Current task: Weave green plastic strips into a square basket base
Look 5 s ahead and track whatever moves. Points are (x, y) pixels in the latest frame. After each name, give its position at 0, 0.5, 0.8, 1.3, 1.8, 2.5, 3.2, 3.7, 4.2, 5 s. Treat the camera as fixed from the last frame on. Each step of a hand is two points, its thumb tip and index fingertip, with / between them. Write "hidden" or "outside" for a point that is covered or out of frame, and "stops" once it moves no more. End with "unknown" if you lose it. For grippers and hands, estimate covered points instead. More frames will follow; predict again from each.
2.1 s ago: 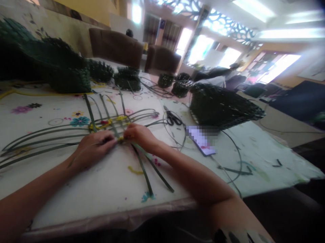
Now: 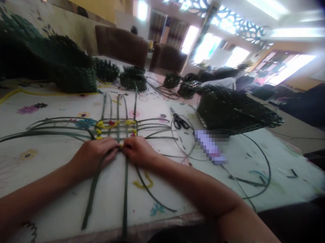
left hand: (116, 150)/(117, 152) (120, 149)/(120, 151) (120, 148)/(120, 150) (120, 148)/(120, 149) (121, 148)/(121, 147) (122, 147)/(120, 149) (121, 148)/(119, 149) (122, 148)/(119, 150) (122, 148)/(117, 150) (127, 144)/(123, 145)
right hand: (125, 150)/(128, 154) (125, 145)/(130, 148) (135, 147)/(131, 150) (131, 150)/(130, 154) (130, 150)/(131, 154) (127, 150)/(135, 158) (129, 162)/(126, 166) (131, 151)/(124, 156) (125, 148)/(127, 154) (127, 141)/(137, 148)

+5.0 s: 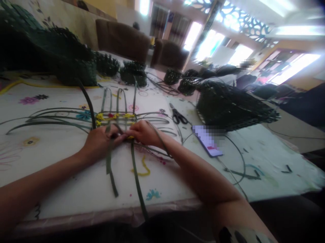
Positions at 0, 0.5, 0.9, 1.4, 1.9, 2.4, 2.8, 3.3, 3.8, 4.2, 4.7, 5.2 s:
left hand: (126, 135)/(122, 137) (124, 135)/(123, 138) (124, 135)/(123, 138) (123, 135)/(121, 138) (122, 136)/(120, 139) (116, 142)/(118, 140) (93, 143)/(101, 137) (96, 144)/(102, 144) (87, 144)/(101, 141) (128, 124)/(135, 121) (134, 120)/(138, 119) (137, 122)/(136, 119)
right hand: (126, 132)/(136, 138) (149, 138)/(146, 141) (127, 136)/(129, 137) (126, 136)/(122, 136) (126, 137)/(126, 139) (128, 144)/(128, 146) (129, 144)/(128, 146) (130, 145)/(129, 147) (124, 146)/(125, 149) stops

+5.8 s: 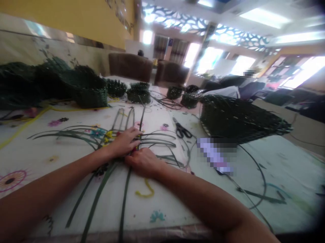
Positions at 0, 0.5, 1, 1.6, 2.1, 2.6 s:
left hand: (138, 142)/(142, 138) (125, 157)/(126, 153) (123, 164)/(127, 157) (123, 161)/(125, 159) (126, 160)/(128, 158) (126, 161)/(131, 156)
right hand: (130, 162)/(131, 164) (130, 162)/(129, 161) (133, 159)/(127, 156) (131, 159)/(131, 160) (128, 164)/(133, 168) (126, 162)/(129, 166)

